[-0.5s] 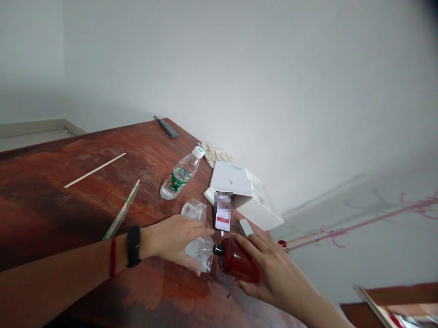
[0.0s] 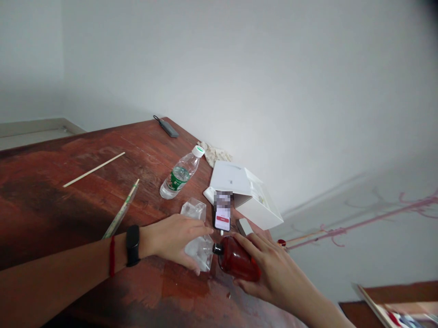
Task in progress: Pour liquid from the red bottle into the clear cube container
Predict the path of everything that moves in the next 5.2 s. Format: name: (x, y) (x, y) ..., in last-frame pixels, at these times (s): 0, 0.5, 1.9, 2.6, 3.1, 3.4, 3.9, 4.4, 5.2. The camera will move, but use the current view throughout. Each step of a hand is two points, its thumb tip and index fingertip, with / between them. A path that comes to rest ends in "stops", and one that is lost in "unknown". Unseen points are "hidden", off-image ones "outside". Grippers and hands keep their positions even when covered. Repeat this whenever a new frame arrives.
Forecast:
dark red bottle: (237, 258) (237, 258) (230, 235) (226, 234) stops
left hand: (199, 278)/(215, 236) (200, 275)/(217, 233) (192, 271)/(217, 220) (196, 274)/(213, 227) (195, 274)/(212, 235) (196, 274)/(212, 237) (195, 273)/(214, 235) (191, 271)/(215, 235) (207, 225)/(210, 234)
right hand: (243, 276)/(228, 235) (243, 279)/(228, 237) (222, 243)/(234, 224) (215, 247)/(227, 220) (215, 247)/(230, 215) (215, 247)/(229, 216) stops

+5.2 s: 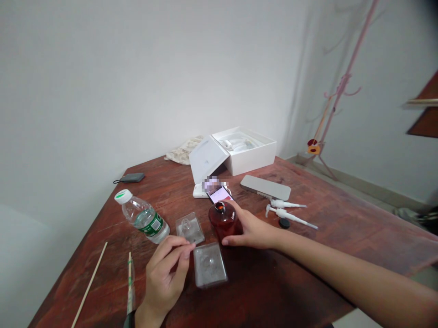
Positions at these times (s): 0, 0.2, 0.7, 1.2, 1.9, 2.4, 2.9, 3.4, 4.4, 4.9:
left hand: (185, 249)/(198, 250) (189, 250)/(199, 253) (191, 251)/(201, 255) (194, 250)/(201, 253) (190, 249)/(200, 253) (189, 249)/(200, 253) (190, 249)/(200, 253) (191, 249)/(200, 254) (188, 252)/(200, 263) (188, 250)/(201, 261)

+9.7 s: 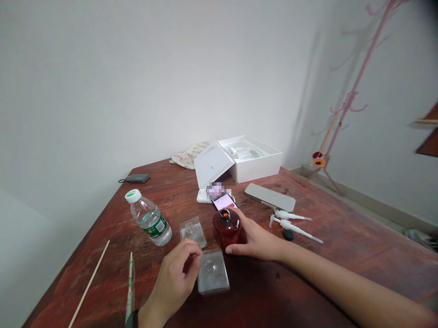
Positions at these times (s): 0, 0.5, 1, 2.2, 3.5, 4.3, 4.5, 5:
left hand: (199, 253)/(202, 261) (198, 253)/(202, 261) (197, 254)/(201, 261) (197, 253)/(200, 262) (199, 252)/(207, 256) (196, 249)/(199, 257) (193, 249)/(196, 256) (191, 243)/(187, 229)

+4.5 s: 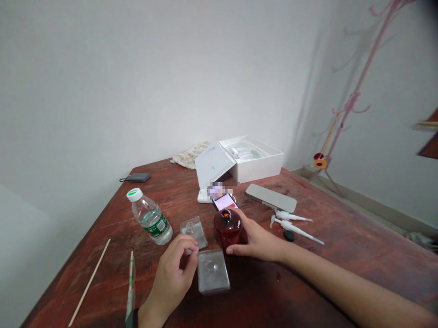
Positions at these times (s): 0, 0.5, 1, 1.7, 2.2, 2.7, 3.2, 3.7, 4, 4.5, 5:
clear cube container: (194, 232) (194, 232) (194, 234) (193, 235) (184, 233) (186, 232) (189, 235) (190, 234) stops
left hand: (194, 249)/(196, 255) (192, 243)/(188, 228) (192, 243)/(183, 221) (194, 243)/(180, 221) (177, 234)/(173, 220) (185, 235)/(176, 222) (190, 239)/(182, 223) (191, 240)/(178, 219) (191, 240)/(179, 219) (192, 241)/(181, 221) (190, 241)/(183, 220)
right hand: (226, 255)/(221, 213) (226, 256)/(221, 214) (225, 255)/(221, 213) (230, 262)/(222, 214) stops

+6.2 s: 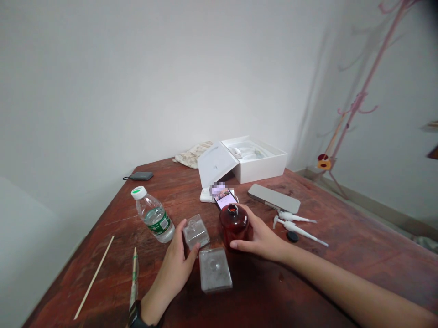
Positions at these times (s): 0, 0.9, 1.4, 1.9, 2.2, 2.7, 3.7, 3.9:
right hand: (229, 248)/(227, 207) (228, 257)/(223, 213) (228, 258)/(222, 215) (228, 259)/(222, 215) (228, 257)/(222, 215) (228, 257)/(222, 215) (231, 254)/(228, 213) (229, 256)/(222, 216)

